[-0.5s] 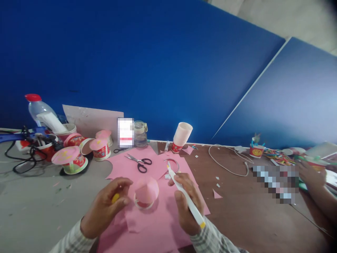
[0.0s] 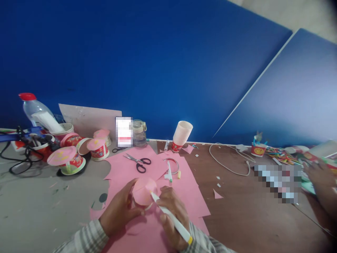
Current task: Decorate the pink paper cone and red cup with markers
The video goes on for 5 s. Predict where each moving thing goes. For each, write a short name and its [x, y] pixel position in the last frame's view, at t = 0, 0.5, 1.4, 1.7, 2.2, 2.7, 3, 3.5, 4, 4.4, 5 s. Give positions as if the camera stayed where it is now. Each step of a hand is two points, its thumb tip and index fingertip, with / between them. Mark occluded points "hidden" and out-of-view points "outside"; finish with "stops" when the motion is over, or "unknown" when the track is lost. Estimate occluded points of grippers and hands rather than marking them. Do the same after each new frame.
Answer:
white marker with yellow end: [172, 218] [169, 217] [167, 216] [167, 215] [167, 214] [167, 217] [168, 218] [175, 201] [175, 174] [177, 176] [188, 172]
white marker with green end: [170, 172] [170, 172] [170, 172] [170, 172] [170, 172] [170, 172] [170, 172] [170, 172] [170, 172] [170, 172] [182, 163]
right hand: [165, 216]/[157, 204] [159, 213]/[153, 205] [159, 214]/[151, 204] [157, 212]/[150, 204] [157, 208]/[153, 201] [157, 212]/[151, 204] [157, 212]/[152, 204] [168, 198]/[167, 185] [167, 175]/[170, 167] [171, 177]/[172, 170] [181, 173]/[183, 165]

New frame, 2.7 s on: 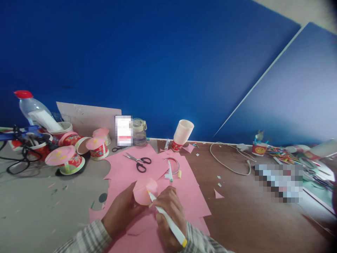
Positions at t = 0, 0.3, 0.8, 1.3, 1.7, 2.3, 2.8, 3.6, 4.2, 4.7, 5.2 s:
white marker with yellow end: [168, 219] [169, 220] [176, 202] [176, 174] [177, 175] [188, 172] [159, 225] [146, 233] stops
white marker with green end: [170, 172] [170, 172] [170, 172] [170, 172] [170, 172] [184, 164] [140, 217] [130, 223] [134, 220] [136, 232] [139, 233]
bright yellow marker cap: hidden hidden hidden hidden hidden [121, 202] [112, 187] [117, 190] [118, 192] [120, 209] [122, 215]
left hand: [150, 203]/[146, 192] [149, 204]/[147, 193] [148, 203]/[145, 191] [148, 205]/[145, 187] [148, 206]/[145, 186] [135, 203]/[134, 181] [112, 179]/[113, 169] [117, 184]/[114, 170] [121, 192]/[120, 178] [115, 210]/[124, 195] [116, 216]/[126, 202]
right hand: [158, 214]/[152, 206] [158, 214]/[152, 206] [169, 200]/[168, 186] [167, 175]/[171, 167] [171, 177]/[172, 170] [182, 174]/[183, 165] [151, 222]/[148, 221] [140, 232]/[133, 231] [142, 228]/[136, 231] [137, 241]/[135, 243] [140, 237]/[140, 246]

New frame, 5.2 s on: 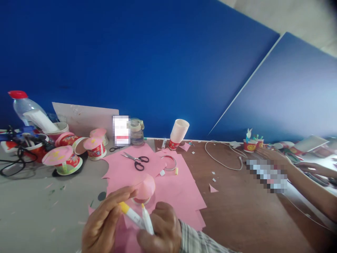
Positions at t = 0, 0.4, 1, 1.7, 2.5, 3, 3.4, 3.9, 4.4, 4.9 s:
white marker with yellow end: [148, 223] [166, 213] [173, 157] [184, 170] [174, 174] [173, 173] [172, 177] [185, 172] stops
white marker with green end: [140, 223] [155, 196] [152, 150] stops
bright yellow marker cap: [124, 207] [142, 178] [153, 142] stops
left hand: [118, 208]/[127, 196] [114, 197]/[116, 173] [141, 208]/[134, 173] [145, 204]/[139, 177] [146, 198]/[141, 180] stops
right hand: [141, 229]/[141, 237] [157, 203]/[154, 205] [166, 159]/[165, 152] [176, 171]/[177, 163] [167, 174]/[167, 166] [166, 174]/[165, 166] [166, 177]/[164, 172] [179, 173]/[177, 165] [179, 172]/[178, 164] [176, 172]/[177, 165]

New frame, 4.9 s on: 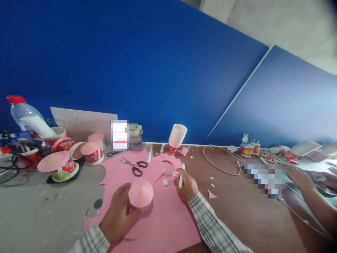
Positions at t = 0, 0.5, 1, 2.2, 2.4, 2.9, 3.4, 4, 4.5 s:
white marker with yellow end: [182, 176] [182, 181] [175, 207] [173, 184] [174, 175] [180, 174] [190, 175] [157, 219] [162, 231]
pale yellow marker cap: hidden hidden [177, 177] hidden hidden hidden hidden [143, 223] [119, 204]
left hand: [143, 207]/[138, 186] [143, 208]/[139, 187] [143, 209]/[140, 187] [142, 207]/[139, 188] [143, 208]/[139, 187] [144, 208]/[140, 187] [131, 215]/[125, 179] [136, 232]/[143, 222] [111, 197]/[119, 197]
right hand: [175, 177]/[175, 170] [179, 182]/[170, 171] [171, 208]/[158, 200] [166, 184]/[164, 174] [168, 176]/[168, 164] [173, 177]/[174, 167] [179, 172]/[180, 163] [143, 229]/[138, 208] [162, 244]/[139, 224]

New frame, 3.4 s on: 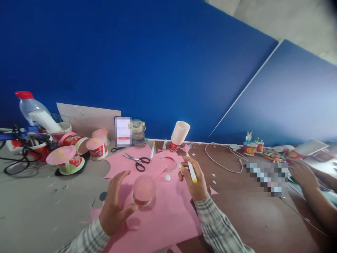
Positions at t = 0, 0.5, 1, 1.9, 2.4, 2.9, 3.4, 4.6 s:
white marker with yellow end: [192, 171] [160, 209] [166, 220] [154, 223] [153, 227] [166, 201] [170, 161] [177, 170]
pale yellow marker cap: hidden [148, 213] [124, 196] [126, 196] [131, 210] [147, 178] [162, 160] [179, 160]
left hand: [135, 207]/[129, 174] [140, 222]/[147, 213] [116, 190]/[124, 190] [120, 188]/[124, 192] [124, 205]/[131, 208] unknown
right hand: [182, 168]/[182, 160] [147, 220]/[143, 200] [166, 233]/[144, 214] [153, 239]/[130, 224] [152, 238]/[125, 234] [160, 204]/[149, 197] [167, 176]/[162, 171] [179, 178]/[174, 164]

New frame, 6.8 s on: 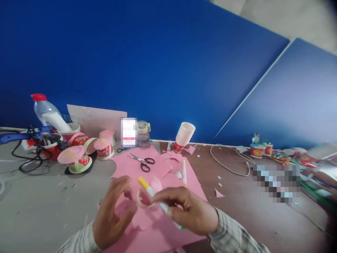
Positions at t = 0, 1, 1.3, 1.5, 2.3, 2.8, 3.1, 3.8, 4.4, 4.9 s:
white marker with green end: [162, 205] [158, 244] [160, 247] [160, 250] [185, 192] [175, 208] [171, 214] stops
bright yellow marker cap: [143, 183] [143, 237] [146, 243] [148, 247] hidden hidden hidden hidden hidden hidden
left hand: [133, 206]/[130, 181] [147, 235]/[145, 234] [148, 239]/[148, 241] [148, 236]/[147, 234] [132, 197]/[131, 197] [153, 210]/[145, 178] [154, 200]/[147, 185] [155, 202]/[147, 187] [154, 201]/[147, 187] [154, 198]/[147, 189]

